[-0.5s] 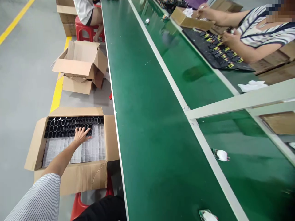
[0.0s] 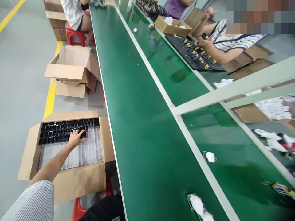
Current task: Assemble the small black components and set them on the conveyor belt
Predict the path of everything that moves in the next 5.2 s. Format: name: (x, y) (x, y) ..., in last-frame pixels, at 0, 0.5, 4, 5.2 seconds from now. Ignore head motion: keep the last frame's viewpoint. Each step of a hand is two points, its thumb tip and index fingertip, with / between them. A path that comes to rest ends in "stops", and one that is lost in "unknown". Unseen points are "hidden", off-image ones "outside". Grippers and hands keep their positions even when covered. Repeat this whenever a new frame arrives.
handful of black plastic shells: (80, 133) (103, 121) (176, 156) hidden
left hand: (86, 137)/(84, 131) (114, 144)/(108, 118) (92, 135)/(87, 117) (158, 191)/(191, 157)

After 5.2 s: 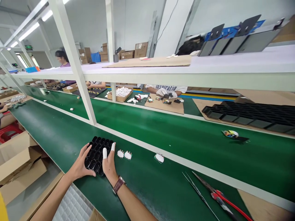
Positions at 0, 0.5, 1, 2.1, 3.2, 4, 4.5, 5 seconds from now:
black plastic shell: hidden hidden hidden (132, 182) (151, 176) (150, 180) (155, 186) (155, 186)
white plug insert with circuit board: (159, 158) (159, 158) (159, 158) (159, 158) (168, 184) (174, 188) (166, 190) (163, 189)
left hand: (96, 175)/(91, 146) (103, 165)/(100, 145) (101, 172)/(102, 168) (136, 189)/(136, 173) (158, 185)/(158, 169) (157, 192)/(158, 173) (159, 192)/(164, 180) (158, 191)/(164, 183)
right hand: (106, 148)/(115, 143) (96, 165)/(105, 145) (136, 190)/(131, 182) (134, 165)/(131, 153) (170, 193)/(165, 177) (180, 196)/(181, 183) (172, 198)/(171, 181) (170, 197)/(161, 181)

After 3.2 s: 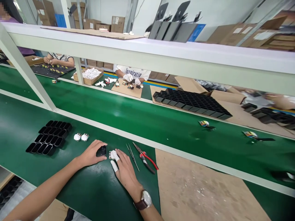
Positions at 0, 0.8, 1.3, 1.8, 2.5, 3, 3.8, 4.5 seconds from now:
black plastic shell: (101, 151) (95, 152) (94, 155) (94, 155) (94, 158) (95, 160) (94, 157) (92, 157)
white plug insert with circuit board: (113, 155) (113, 156) (104, 159) (103, 158) (103, 158) (104, 159) (103, 158) (102, 158)
metal tweezers: (133, 156) (133, 156) (133, 156) (133, 156) (133, 156) (119, 157) (114, 161) (113, 160)
left hand: (105, 157)/(108, 145) (103, 163)/(107, 147) (104, 162)/(109, 152) (103, 162)/(108, 155) (105, 165)/(110, 155) (106, 164)/(109, 149) stops
right hand: (113, 161)/(111, 150) (117, 161)/(119, 152) (110, 165)/(110, 152) (109, 164)/(105, 153) (105, 168)/(104, 160) (125, 162)/(120, 156) (118, 163)/(112, 163) (118, 163)/(115, 168)

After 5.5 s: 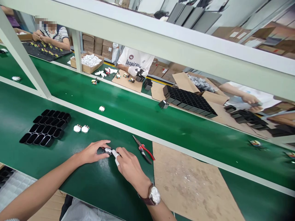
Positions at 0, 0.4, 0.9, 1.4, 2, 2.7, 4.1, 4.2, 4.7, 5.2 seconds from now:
black plastic shell: (103, 150) (110, 153) (122, 147) (109, 108) (129, 120) stops
white plug insert with circuit board: (108, 150) (112, 152) hidden hidden (130, 119) stops
white plug insert with circuit board: (101, 109) (101, 109) (101, 109) (101, 109) (135, 126) (112, 146) (110, 149) (110, 149) (109, 149) (107, 149)
metal tweezers: (115, 153) (123, 144) (125, 144) (130, 141) (132, 141) (132, 148) stops
left hand: (108, 155)/(111, 141) (107, 158)/(109, 151) (105, 139)/(103, 142) (101, 106)/(100, 107) (127, 127)/(132, 120) (62, 137)/(59, 138) (105, 151)/(111, 136) (105, 151)/(111, 137) (106, 153)/(111, 138) (106, 155)/(111, 137)
right hand: (123, 158)/(118, 162) (129, 149)/(123, 145) (130, 149)/(126, 142) (137, 153)/(130, 146) (137, 151)/(132, 145) (111, 150)/(114, 145) (113, 153)/(112, 140) (113, 153)/(112, 140) (113, 154)/(110, 142) (108, 154)/(108, 149)

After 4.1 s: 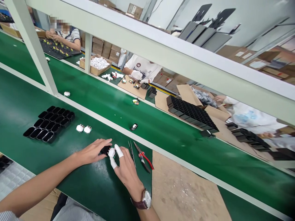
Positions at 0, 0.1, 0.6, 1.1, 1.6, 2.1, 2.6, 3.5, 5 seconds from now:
black plastic shell: (106, 150) (105, 150) (105, 151) (104, 152) (110, 151) (107, 152) (107, 152) (115, 155) (137, 123)
white plug insert with circuit board: (112, 152) (111, 152) (110, 152) (108, 152) (111, 150) (110, 151) (111, 152) (116, 153) (138, 122)
white plug insert with circuit board: (67, 94) (67, 94) (67, 94) (67, 94) (67, 94) (67, 94) (67, 94) (67, 94) (141, 142)
metal tweezers: (132, 153) (132, 153) (132, 153) (132, 153) (130, 149) (121, 156) (118, 155) (125, 153) (132, 148)
left hand: (105, 154)/(113, 139) (105, 154)/(113, 140) (106, 156)/(113, 141) (106, 157)/(113, 140) (107, 152)/(112, 139) (108, 155)/(113, 142) (108, 156)/(112, 143) (108, 157)/(111, 157) (121, 137)/(127, 129)
right hand: (114, 156)/(115, 144) (114, 156)/(114, 144) (113, 157)/(112, 145) (109, 156)/(109, 151) (135, 155)/(132, 149) (127, 164)/(123, 165) (125, 161)/(118, 159) (127, 155)/(124, 149) (134, 158)/(129, 152)

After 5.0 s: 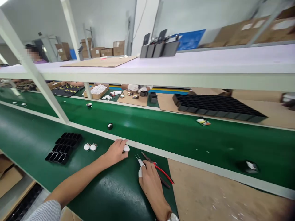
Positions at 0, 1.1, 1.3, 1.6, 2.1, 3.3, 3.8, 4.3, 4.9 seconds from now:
black plastic shell: hidden (75, 144) (98, 155) (109, 161) (109, 164) (110, 168) (110, 169) (109, 169) (108, 167)
white plug insert with circuit board: (126, 148) (110, 168) (110, 166) (110, 169) (99, 160) (94, 158) (95, 159) (99, 157) (100, 161)
metal tweezers: (140, 161) (142, 169) (142, 169) (142, 169) (142, 169) (142, 169) (142, 169) (142, 169) (125, 169)
left hand: (125, 151)/(128, 141) (80, 147)/(78, 149) (101, 161)/(99, 163) (113, 170)/(116, 157) (111, 171)/(116, 155) (114, 174)/(115, 163) (113, 174)/(115, 165) (113, 173)/(116, 166) (114, 172)/(115, 166)
right hand: (145, 173)/(138, 166) (119, 171)/(119, 162) (122, 172)/(118, 163) (124, 179)/(120, 164) (124, 173)/(119, 163) (117, 173)/(112, 165) (116, 174)/(113, 168) (111, 175)/(110, 167) (131, 174)/(125, 168)

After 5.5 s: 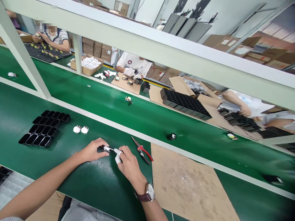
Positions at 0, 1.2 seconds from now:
metal tweezers: (116, 151) (124, 150)
right hand: (122, 155)/(115, 154) (129, 153)/(124, 149)

